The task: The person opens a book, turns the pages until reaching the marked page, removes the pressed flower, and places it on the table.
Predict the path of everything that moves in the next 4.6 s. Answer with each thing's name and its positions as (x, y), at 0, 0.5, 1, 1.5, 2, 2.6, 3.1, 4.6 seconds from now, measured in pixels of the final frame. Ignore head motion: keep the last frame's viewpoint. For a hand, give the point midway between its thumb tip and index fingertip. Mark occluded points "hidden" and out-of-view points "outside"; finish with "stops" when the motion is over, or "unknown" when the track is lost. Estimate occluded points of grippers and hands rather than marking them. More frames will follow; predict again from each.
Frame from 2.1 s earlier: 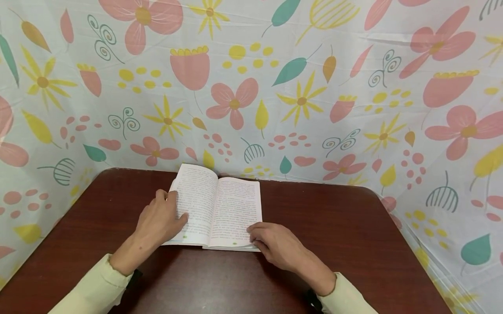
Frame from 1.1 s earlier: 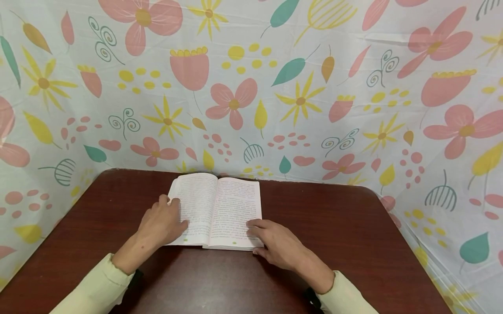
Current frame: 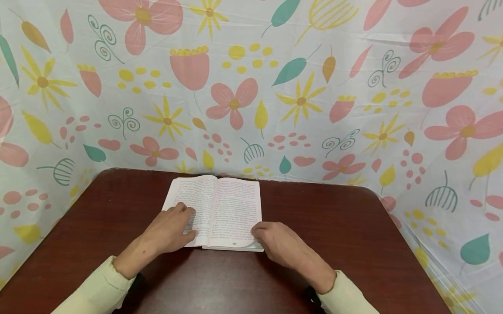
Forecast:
left hand: (201, 224) (202, 222) (226, 227) (228, 218) (212, 202) (204, 208) (214, 225) (205, 197)
right hand: (266, 240) (262, 227) (259, 210) (253, 215) (254, 235) (258, 240) (263, 230) (245, 232)

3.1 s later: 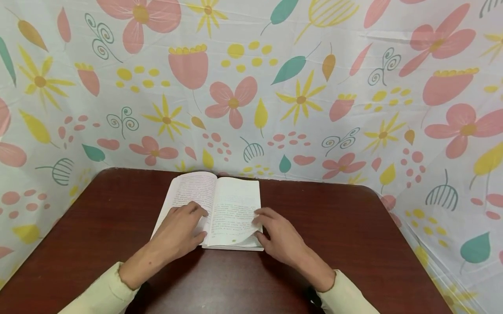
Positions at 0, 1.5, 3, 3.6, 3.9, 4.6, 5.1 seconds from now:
left hand: (214, 225) (205, 196) (225, 226) (224, 211) (212, 200) (209, 213) (214, 225)
right hand: (263, 229) (245, 231) (252, 208) (234, 221) (232, 235) (238, 236) (240, 237)

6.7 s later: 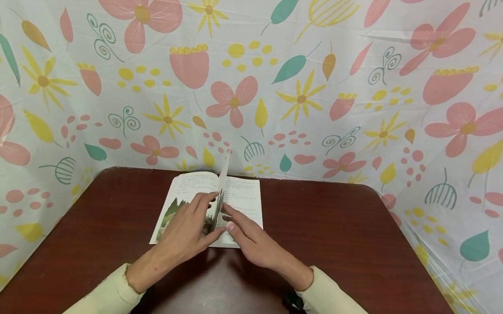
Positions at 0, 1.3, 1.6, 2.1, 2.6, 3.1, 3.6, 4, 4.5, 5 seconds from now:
left hand: (229, 210) (213, 223) (214, 227) (215, 226) (225, 221) (221, 205) (208, 196) (209, 207) (215, 221) (216, 223)
right hand: (232, 214) (247, 242) (250, 236) (252, 205) (242, 208) (234, 214) (236, 229) (239, 235) (242, 235) (245, 238)

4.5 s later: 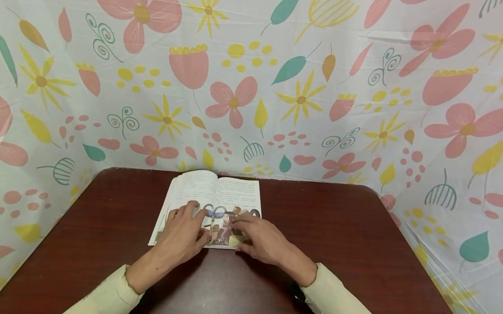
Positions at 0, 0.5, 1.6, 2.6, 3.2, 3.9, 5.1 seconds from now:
left hand: (215, 222) (215, 224) (227, 216) (202, 204) (214, 227) (214, 230) (218, 211)
right hand: (241, 236) (245, 238) (240, 215) (243, 238) (246, 239) (256, 225) (234, 224)

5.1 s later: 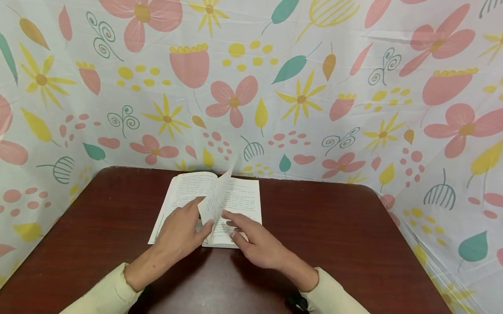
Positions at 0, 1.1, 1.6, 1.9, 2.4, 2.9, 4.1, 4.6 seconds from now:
left hand: (218, 210) (197, 218) (202, 228) (202, 229) (211, 227) (214, 230) (226, 225) (221, 209)
right hand: (234, 223) (245, 236) (249, 241) (247, 242) (246, 239) (246, 242) (238, 212) (230, 217)

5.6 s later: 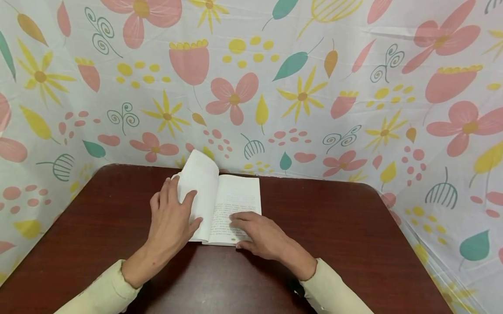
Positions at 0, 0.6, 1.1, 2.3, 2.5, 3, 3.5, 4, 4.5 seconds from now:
left hand: (205, 207) (214, 222) (214, 223) (215, 223) (215, 223) (214, 222) (214, 222) (214, 222) (226, 217)
right hand: (242, 236) (249, 238) (250, 239) (248, 240) (248, 242) (249, 241) (248, 240) (252, 201) (237, 211)

